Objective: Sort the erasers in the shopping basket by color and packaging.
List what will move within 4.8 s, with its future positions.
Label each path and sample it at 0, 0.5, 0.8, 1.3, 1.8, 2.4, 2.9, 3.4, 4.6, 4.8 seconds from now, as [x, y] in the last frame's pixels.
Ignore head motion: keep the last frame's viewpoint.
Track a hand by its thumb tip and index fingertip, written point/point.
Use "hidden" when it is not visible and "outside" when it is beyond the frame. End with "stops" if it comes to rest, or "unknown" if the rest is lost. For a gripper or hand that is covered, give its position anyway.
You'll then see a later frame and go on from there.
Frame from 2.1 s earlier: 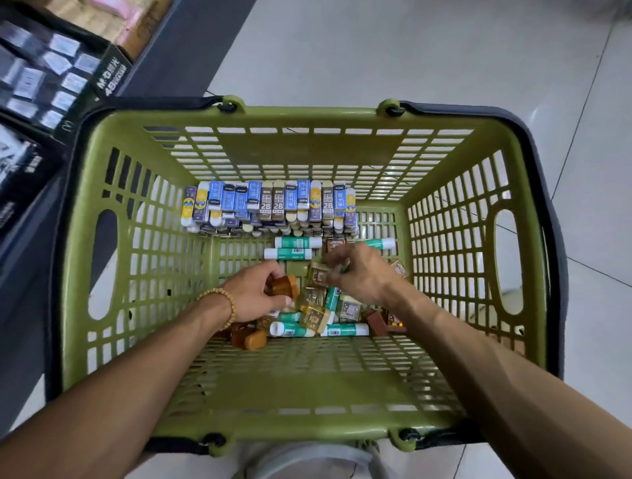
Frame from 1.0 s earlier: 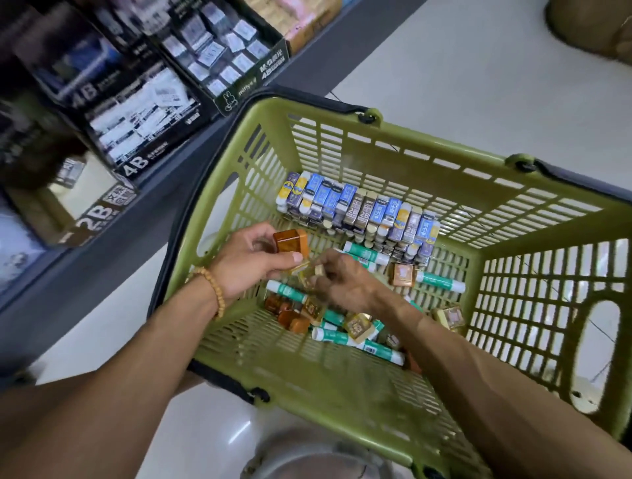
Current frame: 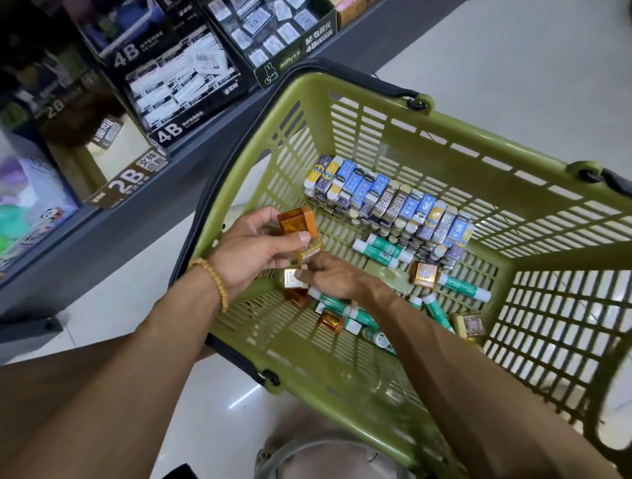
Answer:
orange cased eraser: [297, 223] [298, 222] [298, 228] [256, 253] [273, 261] [326, 274] [306, 287] stops
yellow cased eraser: [311, 251] [309, 252] [306, 258] hidden hidden [270, 265] [278, 267] [358, 258] [491, 262] [492, 263]
brown cased eraser: [296, 295] [296, 295] [296, 295] [319, 273] [301, 263] [298, 257] stops
yellow cased eraser: hidden hidden hidden hidden hidden hidden hidden [368, 309] [395, 314] [397, 313]
left hand: [311, 240]/[296, 230] [314, 240]/[300, 229] [310, 244]/[295, 235] [282, 276]/[255, 265] [288, 278]/[272, 264] [276, 288]/[273, 250] [280, 275]/[282, 249] [353, 278]/[351, 252] [396, 343]/[417, 313] [399, 347]/[413, 319]
right hand: [287, 274]/[286, 275] [303, 267]/[308, 274] [303, 282]/[312, 283] [315, 264]/[311, 267] [311, 248]/[305, 253] [329, 274]/[330, 279] [313, 281]/[312, 283] [363, 269]/[358, 269] [498, 263]/[489, 271] [500, 265]/[490, 272]

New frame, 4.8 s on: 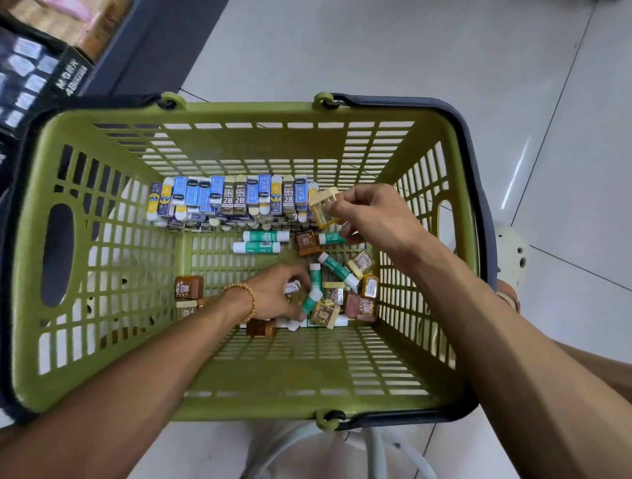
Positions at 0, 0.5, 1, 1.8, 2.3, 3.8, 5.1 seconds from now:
yellow cased eraser: [325, 206] [330, 204] [330, 204] [249, 252] [206, 268] [182, 311] [180, 314]
yellow cased eraser: [325, 314] [328, 316] [334, 324] [192, 292] [151, 301] hidden [180, 287]
yellow cased eraser: [292, 288] hidden hidden [152, 302] [106, 317] [69, 341] [114, 336]
left hand: [308, 316]/[311, 285] [331, 328]/[334, 295] [333, 328]/[331, 309] [199, 302]/[183, 288] [157, 303]/[136, 301] [105, 345]/[96, 310] [138, 327]/[132, 310]
right hand: [329, 205]/[330, 215] [334, 202]/[337, 214] [332, 203]/[339, 215] [251, 250]/[257, 260] [211, 268]/[219, 275] [186, 304]/[189, 305] [176, 280]/[185, 285]

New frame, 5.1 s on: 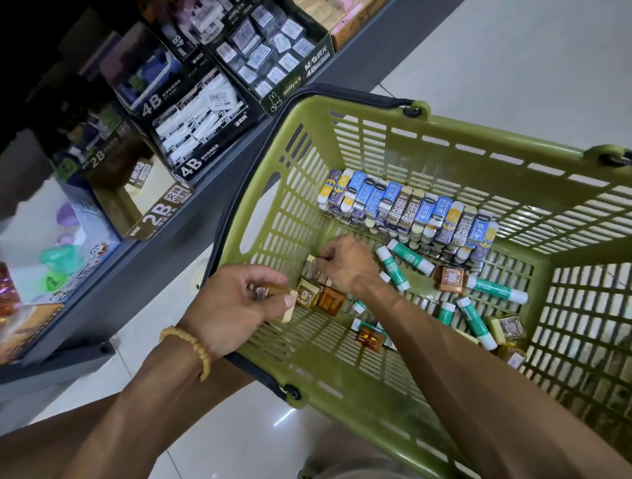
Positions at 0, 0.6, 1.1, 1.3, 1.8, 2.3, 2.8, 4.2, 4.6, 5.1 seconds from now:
orange cased eraser: [370, 338] [370, 338] [353, 330] [346, 326] [303, 294] [430, 278] [558, 265] [548, 264] [533, 272] [379, 274]
orange-brown cased eraser: [451, 279] [451, 279] [451, 279] [451, 279] [451, 279] [453, 283] [454, 286] [441, 376] [437, 368] [302, 305]
brown cased eraser: hidden [483, 370] [483, 370] [483, 370] [483, 370] [483, 370] [483, 370] [466, 364] [465, 349] [310, 278]
yellow cased eraser: [276, 299] [369, 271] [404, 273] [380, 278] [328, 303] stops
yellow cased eraser: [464, 346] [464, 346] [464, 346] [464, 346] [464, 346] [464, 346] [464, 346] hidden [447, 331] [290, 278]
left hand: [296, 300]/[293, 282] [364, 295]/[361, 263] [389, 348]/[387, 335] [357, 339]/[361, 312] [302, 316]/[312, 277] [399, 308]/[402, 267] [462, 300]/[462, 265] [462, 385]/[482, 375] [465, 371]/[485, 355] [321, 291]/[332, 265]
right hand: [315, 261]/[321, 269] [376, 264]/[374, 265] [413, 268]/[413, 269] [384, 280]/[385, 277] [336, 300]/[337, 308] [432, 271]/[429, 280] [572, 260]/[555, 263] [561, 260]/[550, 265] [546, 265]/[535, 270] [384, 278]/[381, 278]

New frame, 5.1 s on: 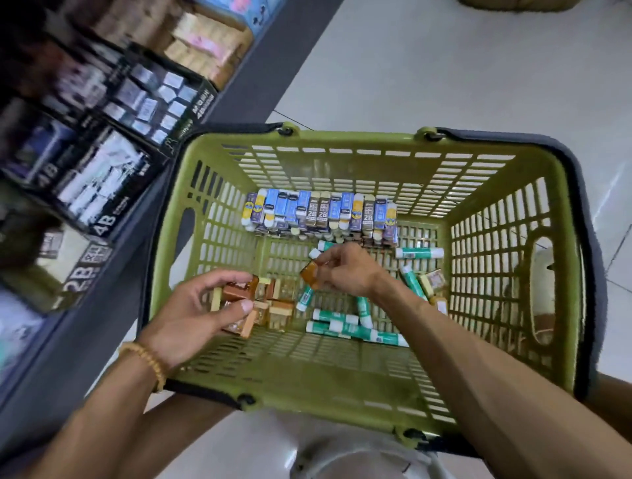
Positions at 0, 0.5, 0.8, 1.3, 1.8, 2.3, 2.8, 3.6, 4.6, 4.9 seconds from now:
orange cased eraser: [311, 274] [274, 289] [273, 291] [270, 294] [270, 294] [270, 294] hidden hidden hidden hidden
orange-brown cased eraser: [240, 321] [223, 328] [238, 326] [236, 331] [229, 326] [234, 316] [268, 280] [254, 296] [285, 292] [285, 292]
brown cased eraser: [237, 293] [218, 296] [235, 297] [268, 279] [250, 293] stops
yellow cased eraser: [219, 299] [198, 309] [214, 306] [213, 313] [208, 308] [212, 301] [218, 300] [213, 308] [472, 197] [466, 189]
left hand: [253, 303]/[257, 277] [234, 306]/[233, 279] [245, 310]/[246, 285] [249, 316]/[235, 293] [247, 312]/[227, 284] [243, 298]/[230, 278] [228, 297]/[229, 280] [217, 309]/[210, 291] [450, 316]/[444, 268] [443, 332]/[449, 268]
right hand: [316, 276]/[313, 277] [276, 282]/[275, 283] [240, 282]/[237, 280] [267, 281]/[270, 270] [245, 296]/[252, 287] [260, 276]/[258, 283] [277, 281]/[272, 277] [259, 292]/[264, 303] [474, 191]/[476, 201] [475, 185]/[467, 197]

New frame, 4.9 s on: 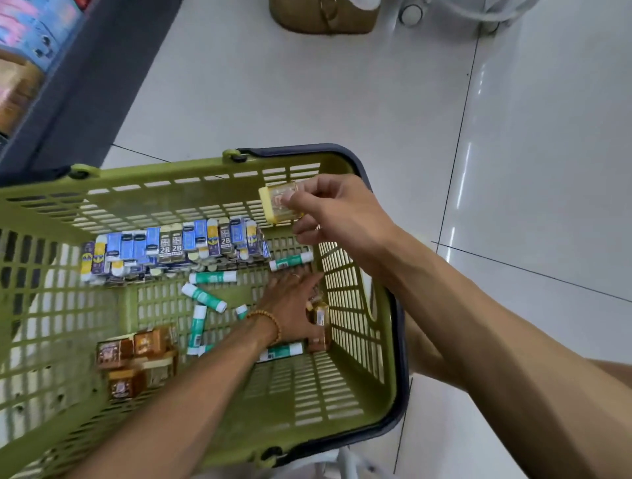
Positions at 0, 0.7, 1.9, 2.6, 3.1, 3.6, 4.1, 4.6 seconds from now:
yellow cased eraser: [279, 202] [277, 214] [241, 246] [143, 343] [140, 344] stops
yellow cased eraser: hidden hidden [213, 328] outside [8, 373] [9, 380] outside [27, 376]
amber-yellow cased eraser: [318, 314] hidden hidden outside [17, 406] [49, 396] [47, 397] [74, 382]
brown cased eraser: [317, 340] [315, 340] [232, 349] outside [38, 378] [161, 360] [139, 378] hidden
left hand: [327, 331]/[323, 269] [309, 360]/[329, 326] [237, 362]/[238, 321] [29, 407]/outside [82, 377]/[26, 345] [60, 412]/[24, 359] [49, 391]/[7, 361] [76, 385]/[40, 353]
right hand: [288, 197]/[291, 208] [283, 209]/[288, 216] [247, 239]/[250, 246] [136, 336]/[149, 340] [50, 359]/[65, 369] [169, 351]/[174, 356] [158, 375]/[162, 353] [61, 376]/[68, 372]

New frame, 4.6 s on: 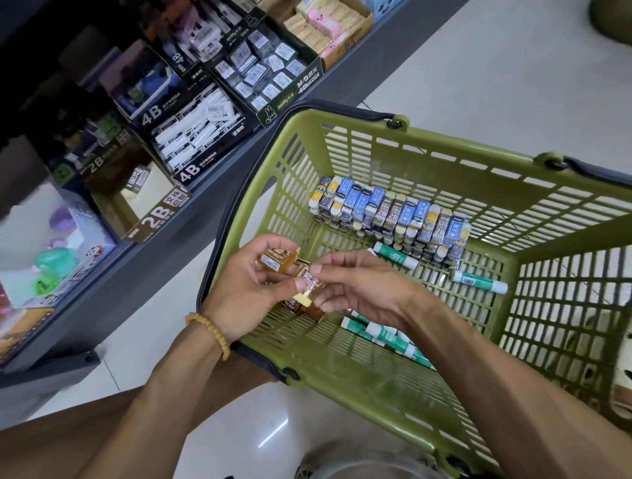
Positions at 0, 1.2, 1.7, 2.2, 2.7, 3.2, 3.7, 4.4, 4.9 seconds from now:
yellow cased eraser: [278, 260] [333, 244] [490, 229] [520, 232] [534, 227] [531, 230] [502, 232] [342, 253] [298, 269]
amber-yellow cased eraser: [307, 284] hidden hidden hidden [291, 295] stops
green and white glue stick: hidden hidden [378, 270] [400, 310] hidden hidden hidden hidden hidden
green and white glue stick: [395, 255] hidden [394, 256] [407, 301] hidden hidden hidden hidden hidden
green and white glue stick: [480, 282] [480, 282] [480, 282] [480, 282] [494, 283] [475, 337] [487, 300] stops
left hand: [308, 288]/[299, 250] [333, 256]/[335, 242] [385, 281]/[386, 242] [403, 319]/[410, 285] [474, 311]/[492, 275] [453, 334]/[474, 329] [437, 278]/[443, 273] [266, 277]/[274, 264] [233, 278]/[239, 267]
right hand: [306, 276]/[303, 274] [338, 254]/[336, 251] [498, 229]/[491, 236] [530, 231]/[521, 238] [542, 226]/[536, 234] [541, 227]/[534, 236] [514, 232]/[505, 238] [349, 248]/[351, 258] [301, 260]/[307, 271]

